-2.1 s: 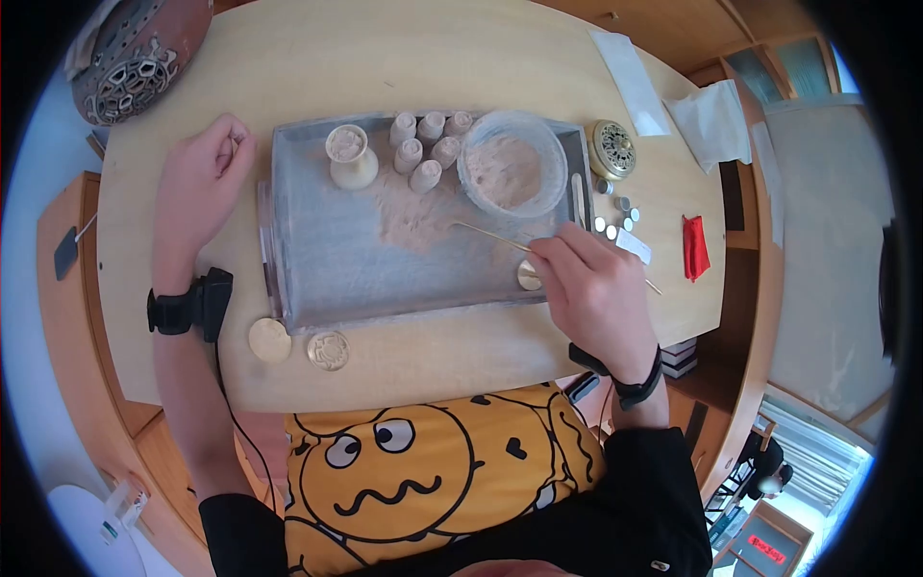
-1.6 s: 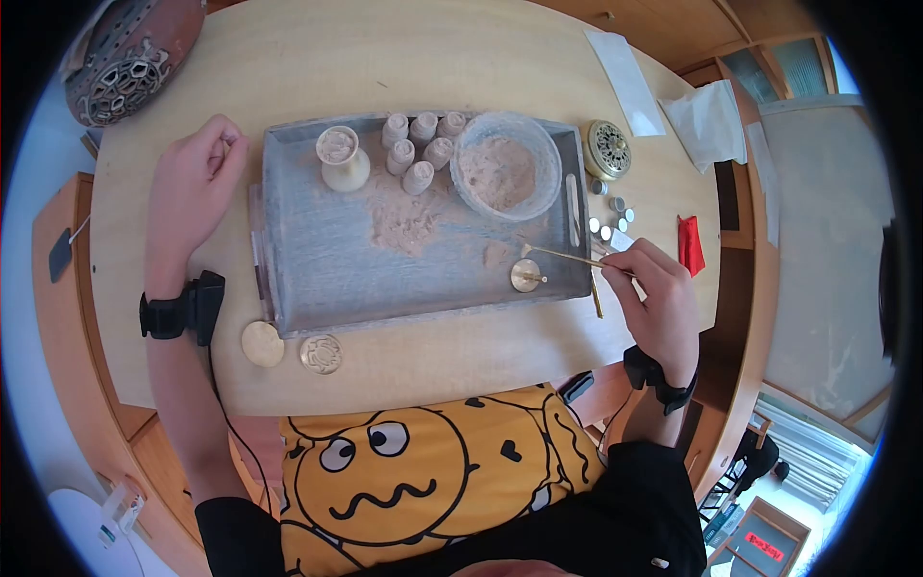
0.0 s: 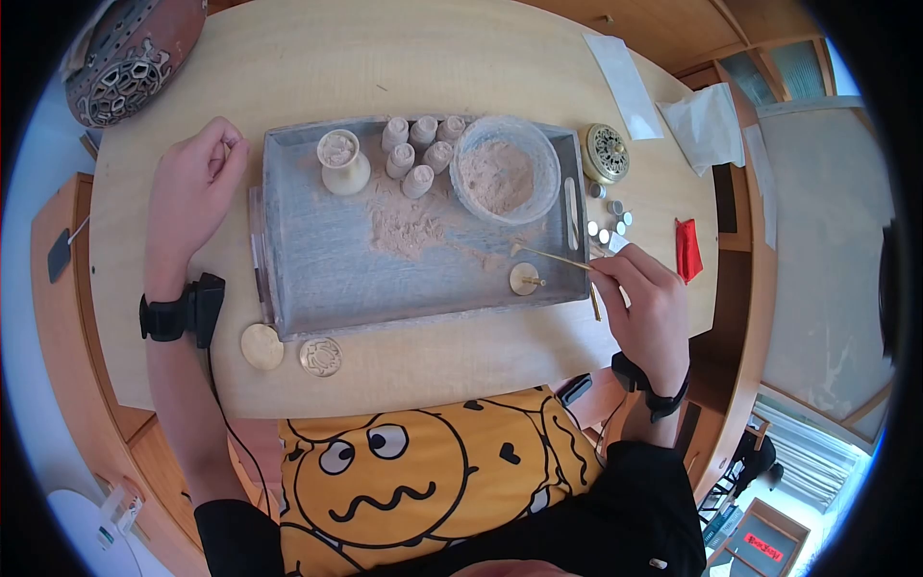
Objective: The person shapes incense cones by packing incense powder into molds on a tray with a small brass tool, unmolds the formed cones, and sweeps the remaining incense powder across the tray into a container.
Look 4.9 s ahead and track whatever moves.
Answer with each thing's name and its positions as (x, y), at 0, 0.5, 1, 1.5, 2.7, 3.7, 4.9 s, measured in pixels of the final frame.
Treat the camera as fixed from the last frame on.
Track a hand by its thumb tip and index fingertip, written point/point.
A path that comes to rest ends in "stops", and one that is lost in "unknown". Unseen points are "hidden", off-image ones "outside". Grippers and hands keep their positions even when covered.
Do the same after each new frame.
thin brass incense spatula: (570, 261) (518, 242) (575, 256) (552, 262) (562, 263) (560, 258) (548, 260)
right hand: (598, 274)/(603, 272) (559, 260)/(555, 255) (604, 271)/(607, 267) (584, 275)/(586, 271) (593, 275)/(596, 269) (590, 269)/(593, 266) (576, 270)/(579, 268)

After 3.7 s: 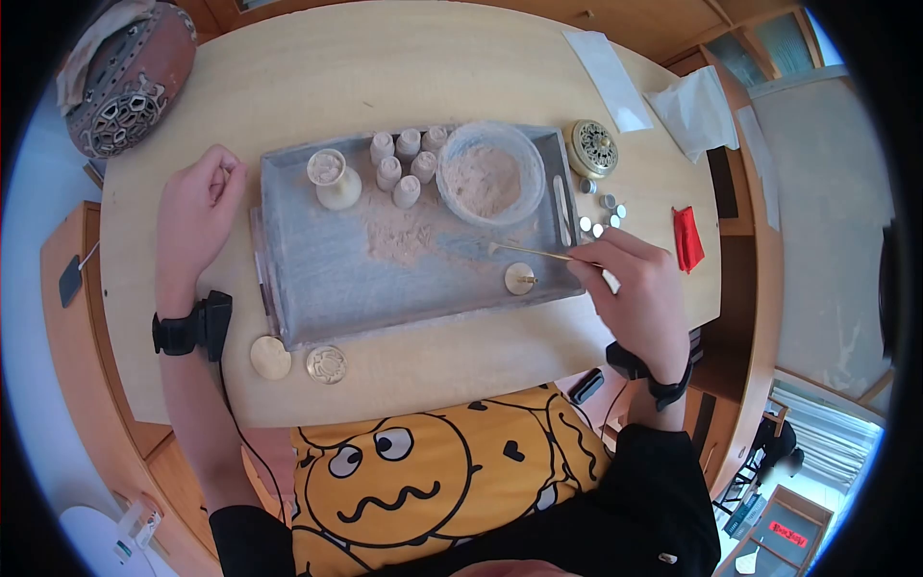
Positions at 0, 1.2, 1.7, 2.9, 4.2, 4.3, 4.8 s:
thin brass incense spatula: (548, 255) (538, 258) (525, 251) (516, 253) (509, 272) (518, 278) (511, 268)
right hand: (579, 264)/(582, 260) (566, 266)/(569, 264) (557, 263)/(558, 261) (545, 261)/(549, 259) (534, 287)/(554, 285) (539, 286)/(556, 286) (530, 283)/(554, 284)

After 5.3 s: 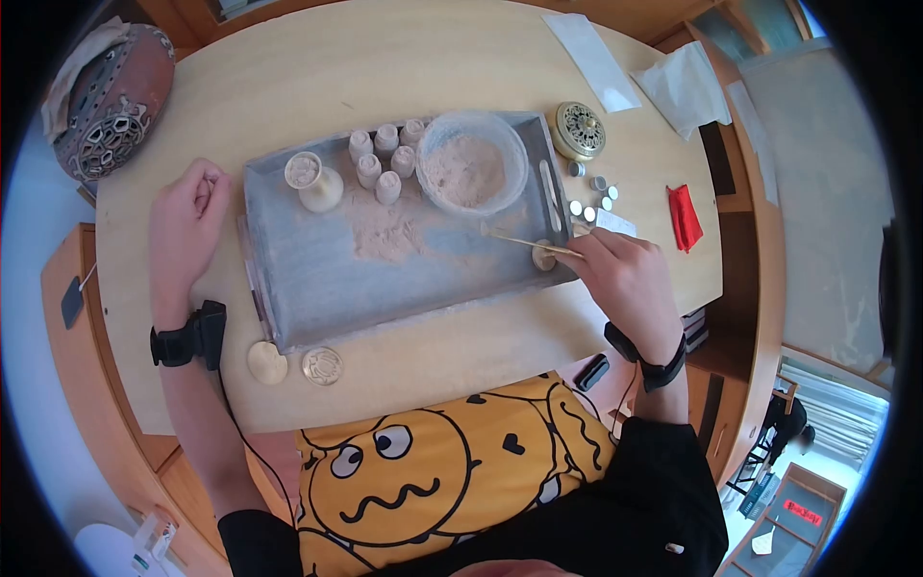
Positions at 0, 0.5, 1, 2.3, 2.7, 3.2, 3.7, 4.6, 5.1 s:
thin brass incense spatula: (545, 247) (563, 265) (539, 273) (550, 255) (478, 246) (528, 271) (528, 260) (560, 272) (562, 272)
right hand: (566, 259)/(586, 259) (583, 278)/(594, 275) (565, 284)/(570, 279) (582, 266)/(575, 257) (530, 258)/(509, 241) (564, 282)/(551, 265) (564, 271)/(556, 258) (587, 278)/(588, 271) (588, 281)/(587, 272)

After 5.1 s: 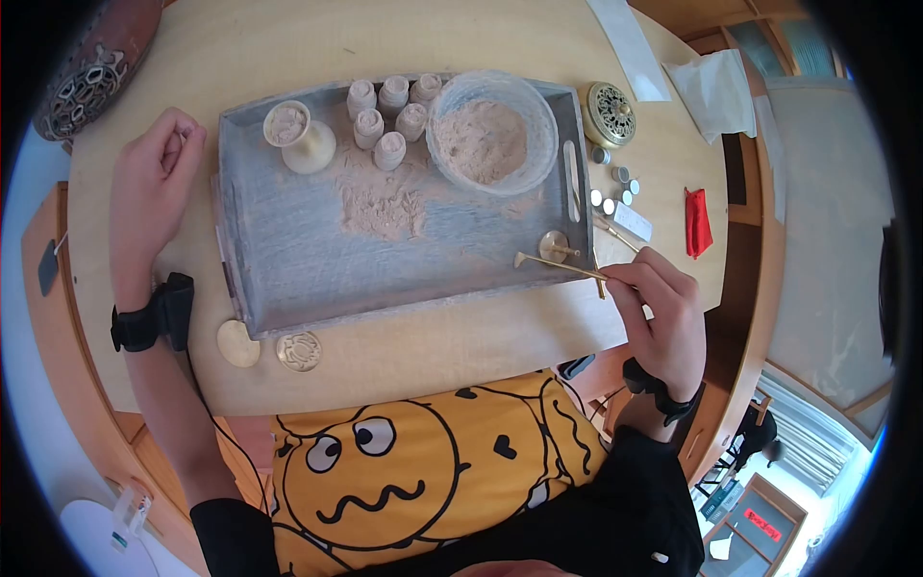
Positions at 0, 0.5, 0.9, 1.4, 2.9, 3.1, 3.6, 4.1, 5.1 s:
thin brass incense spatula: (580, 270) (572, 265) (580, 268) (561, 253) (570, 241) (573, 234) (549, 246) (543, 266) (543, 280)
right hand: (606, 283)/(607, 274) (601, 278)/(601, 268) (609, 278)/(608, 271) (593, 265)/(594, 258) (607, 248)/(607, 241) (607, 240)/(607, 234) (586, 255)/(588, 248) (580, 278)/(586, 270) (581, 299)/(585, 290)

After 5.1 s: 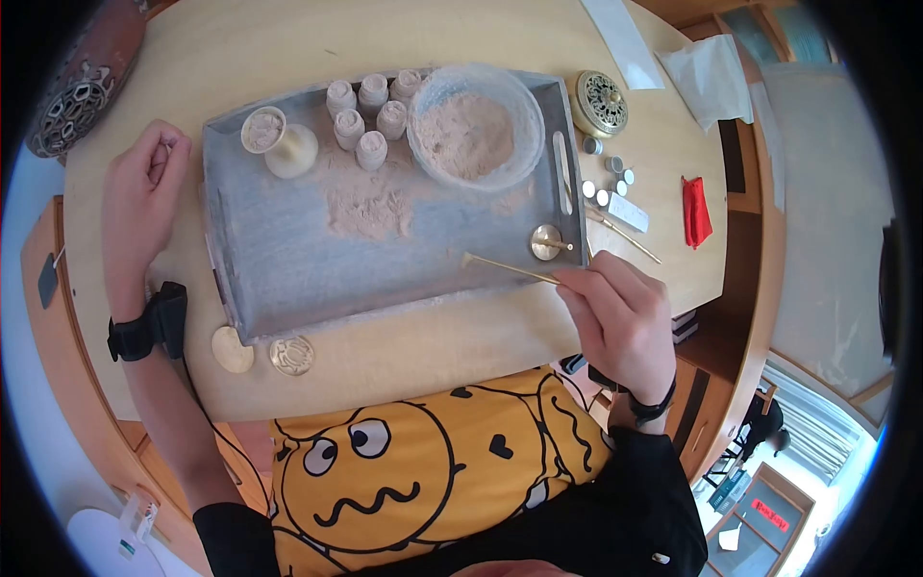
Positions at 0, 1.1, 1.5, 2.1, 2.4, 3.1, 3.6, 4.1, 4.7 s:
thin brass incense spatula: (531, 274) (540, 272) (553, 272) (557, 266) (548, 269) (515, 286) (557, 277) (556, 273) (522, 275)
right hand: (571, 293)/(574, 283) (576, 287)/(579, 276) (581, 284)/(588, 276) (591, 281)/(591, 277) (584, 274)/(586, 270) (562, 301)/(561, 292) (587, 290)/(590, 285) (588, 285)/(590, 277) (556, 282)/(556, 272)

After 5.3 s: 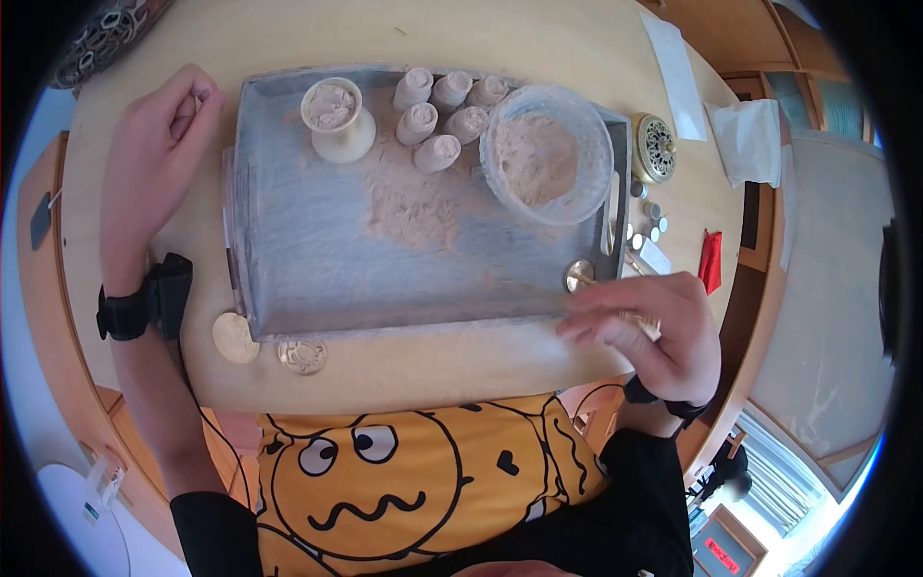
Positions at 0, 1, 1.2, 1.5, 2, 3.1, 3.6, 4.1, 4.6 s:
thin brass incense spatula: (598, 310) (572, 287) (562, 265) (580, 275) (575, 268) (546, 266) (547, 253) (548, 243) (539, 247)
right hand: (584, 327)/(580, 313) (554, 293)/(568, 283) (543, 280)/(556, 272) (562, 272)/(572, 270) (551, 269)/(564, 265) (521, 275)/(543, 276) (529, 258)/(535, 266) (523, 253)/(532, 261) (513, 256)/(529, 259)

